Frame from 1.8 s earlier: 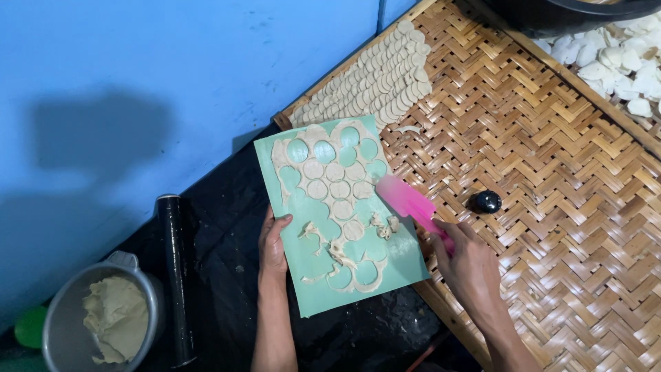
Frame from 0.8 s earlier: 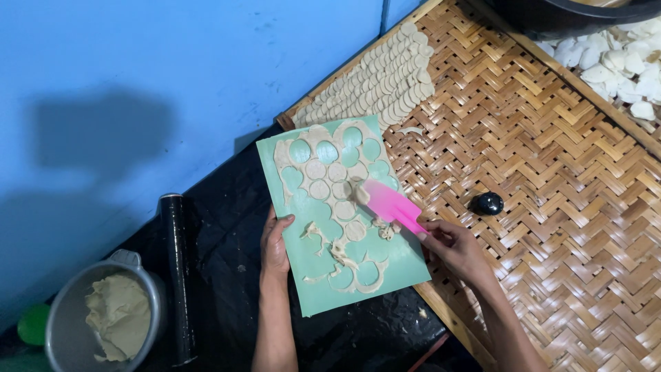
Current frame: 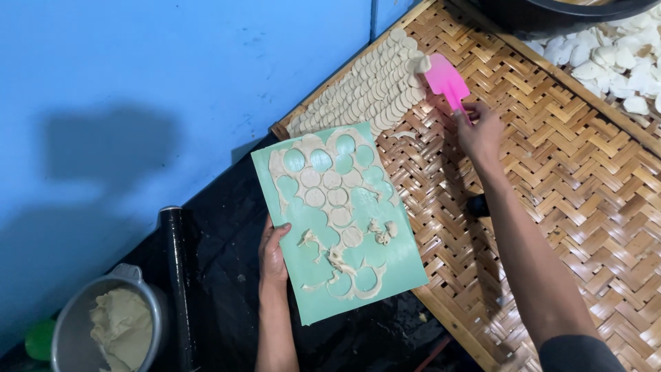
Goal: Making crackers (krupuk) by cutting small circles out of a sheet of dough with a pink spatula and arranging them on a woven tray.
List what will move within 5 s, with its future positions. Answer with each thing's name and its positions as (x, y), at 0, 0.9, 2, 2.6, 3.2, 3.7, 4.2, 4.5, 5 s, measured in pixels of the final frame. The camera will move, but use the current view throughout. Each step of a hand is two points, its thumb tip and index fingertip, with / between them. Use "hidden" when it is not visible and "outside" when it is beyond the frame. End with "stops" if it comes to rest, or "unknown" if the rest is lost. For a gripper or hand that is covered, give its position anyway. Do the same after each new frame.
pink spatula: (448, 84) (453, 77) (397, 188) (397, 176) (390, 192) (383, 192) (391, 198) (408, 196) (454, 107)
small dough circle: (352, 179) (352, 179) (352, 179) (352, 179) (352, 179) (354, 174) (360, 173) (375, 166) (431, 84)
right hand: (458, 112)/(464, 107) (466, 108)/(470, 96) (417, 216)/(421, 206) (413, 204)/(419, 196) (410, 216)/(413, 208) (407, 220)/(406, 217) (418, 223)/(409, 223) (436, 222)/(426, 222) (464, 134)/(469, 130)

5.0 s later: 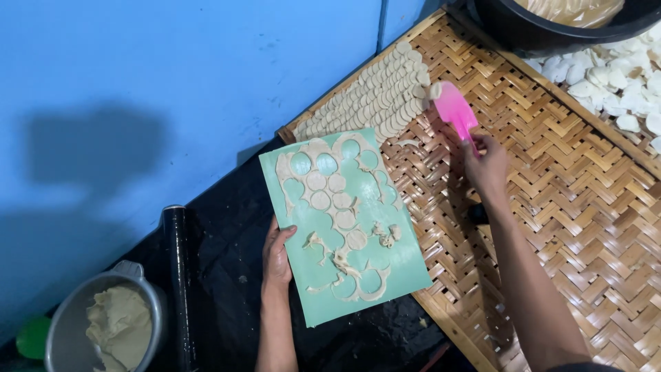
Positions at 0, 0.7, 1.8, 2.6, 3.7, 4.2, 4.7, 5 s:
pink spatula: (458, 114) (451, 100) (383, 223) (399, 202) (378, 212) (394, 209) (409, 189) (457, 121)
small dough circle: (436, 91) (424, 83) stops
small dough circle: (342, 200) (342, 200) (342, 200) (342, 200) (347, 196) (362, 185) (376, 170) (433, 101)
right hand: (467, 141)/(472, 137) (461, 125)/(467, 120) (413, 253)/(409, 238) (422, 234)/(426, 223) (406, 239)/(402, 241) (420, 236)/(412, 235) (435, 224)/(430, 223) (467, 152)/(473, 149)

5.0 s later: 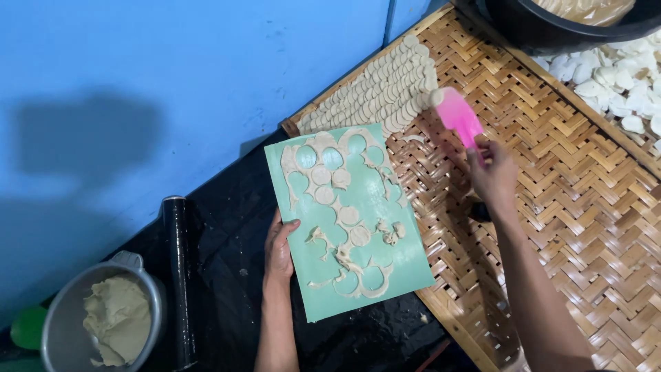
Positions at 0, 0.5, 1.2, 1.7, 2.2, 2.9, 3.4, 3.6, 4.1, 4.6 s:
pink spatula: (461, 119) (457, 113) (393, 191) (394, 208) (376, 224) (376, 219) (382, 204) (395, 210) (381, 219) (465, 134)
small dough circle: (349, 216) (349, 216) (349, 216) (349, 216) (349, 216) (349, 216) (349, 216) (349, 216) (345, 217) (437, 113)
right hand: (470, 150)/(475, 148) (469, 138)/(475, 136) (426, 217)/(423, 204) (422, 235)/(420, 221) (405, 253)/(404, 239) (404, 246)/(403, 232) (408, 233)/(411, 220) (424, 238)/(425, 223) (416, 242)/(413, 228) (475, 172)/(478, 164)

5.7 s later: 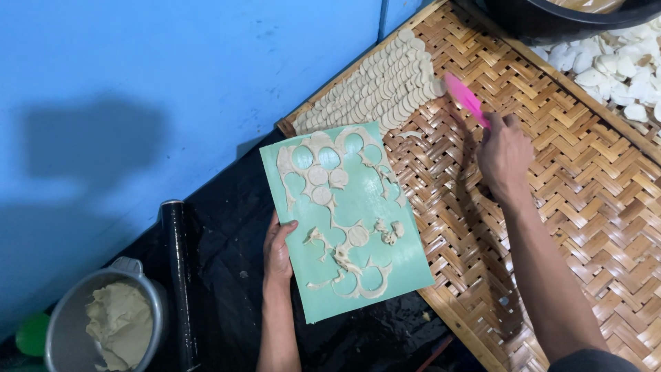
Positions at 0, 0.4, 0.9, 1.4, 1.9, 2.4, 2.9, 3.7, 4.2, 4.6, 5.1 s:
pink spatula: (467, 99) (393, 193) (403, 235) (403, 221) (405, 232) (394, 241) (393, 239) (476, 97) (465, 83) (469, 80) (388, 196)
small dough circle: (358, 237) (358, 237) (358, 237) (358, 237) (358, 237) (357, 236) (360, 235) (446, 79) (436, 69) (435, 76) (435, 76)
right hand: (486, 130)/(486, 116) (433, 212)/(429, 199) (436, 258)/(437, 245) (436, 247)/(434, 235) (438, 261)/(440, 248) (429, 263)/(426, 252) (434, 259)/(427, 256) (487, 127)/(496, 119) (476, 107)/(483, 103) (483, 108)/(487, 100) (419, 218)/(415, 206)

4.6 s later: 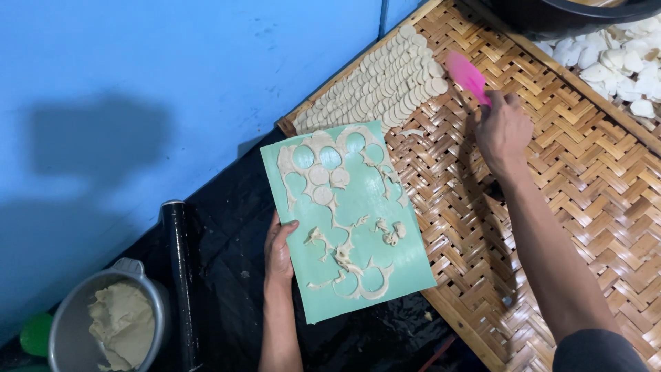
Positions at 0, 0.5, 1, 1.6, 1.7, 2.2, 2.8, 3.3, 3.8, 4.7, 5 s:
pink spatula: (469, 77) (388, 194) (382, 192) (379, 206) (392, 189) (377, 187) (385, 200) (394, 192) (388, 206) (378, 223) (398, 227)
small dough circle: (340, 178) (340, 178) (340, 178) (340, 178) (340, 178) (338, 180) (345, 194) (354, 195) stops
right hand: (484, 105)/(487, 97) (420, 216)/(416, 205) (409, 219)/(407, 206) (413, 233)/(403, 219) (420, 218)/(416, 208) (404, 212)/(402, 200) (421, 229)/(414, 218) (425, 218)/(425, 205) (421, 231)/(416, 218) (415, 248)/(407, 231) (431, 253)/(427, 245)

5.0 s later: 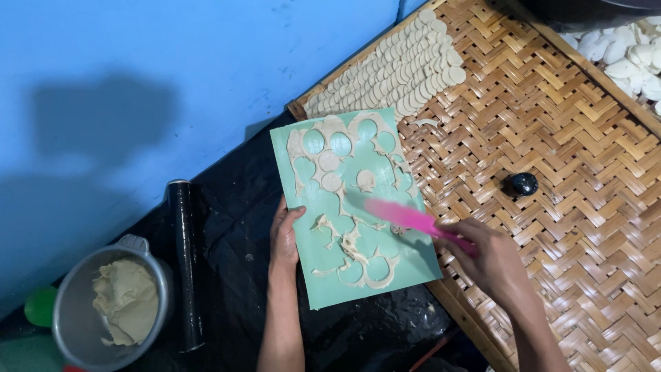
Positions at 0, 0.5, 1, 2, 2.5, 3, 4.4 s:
pink spatula: (408, 218) (399, 199) (403, 215) (389, 221) (423, 245) (427, 203) (494, 81)
small dough circle: (366, 180) (366, 180) (366, 180) (366, 180) (366, 180) (366, 180) (468, 61)
right hand: (440, 246)/(437, 237) (432, 224)/(429, 211) (439, 240)/(435, 228) (423, 244)/(417, 228) (462, 267)/(457, 254) (450, 230)/(454, 218) (505, 105)/(511, 97)

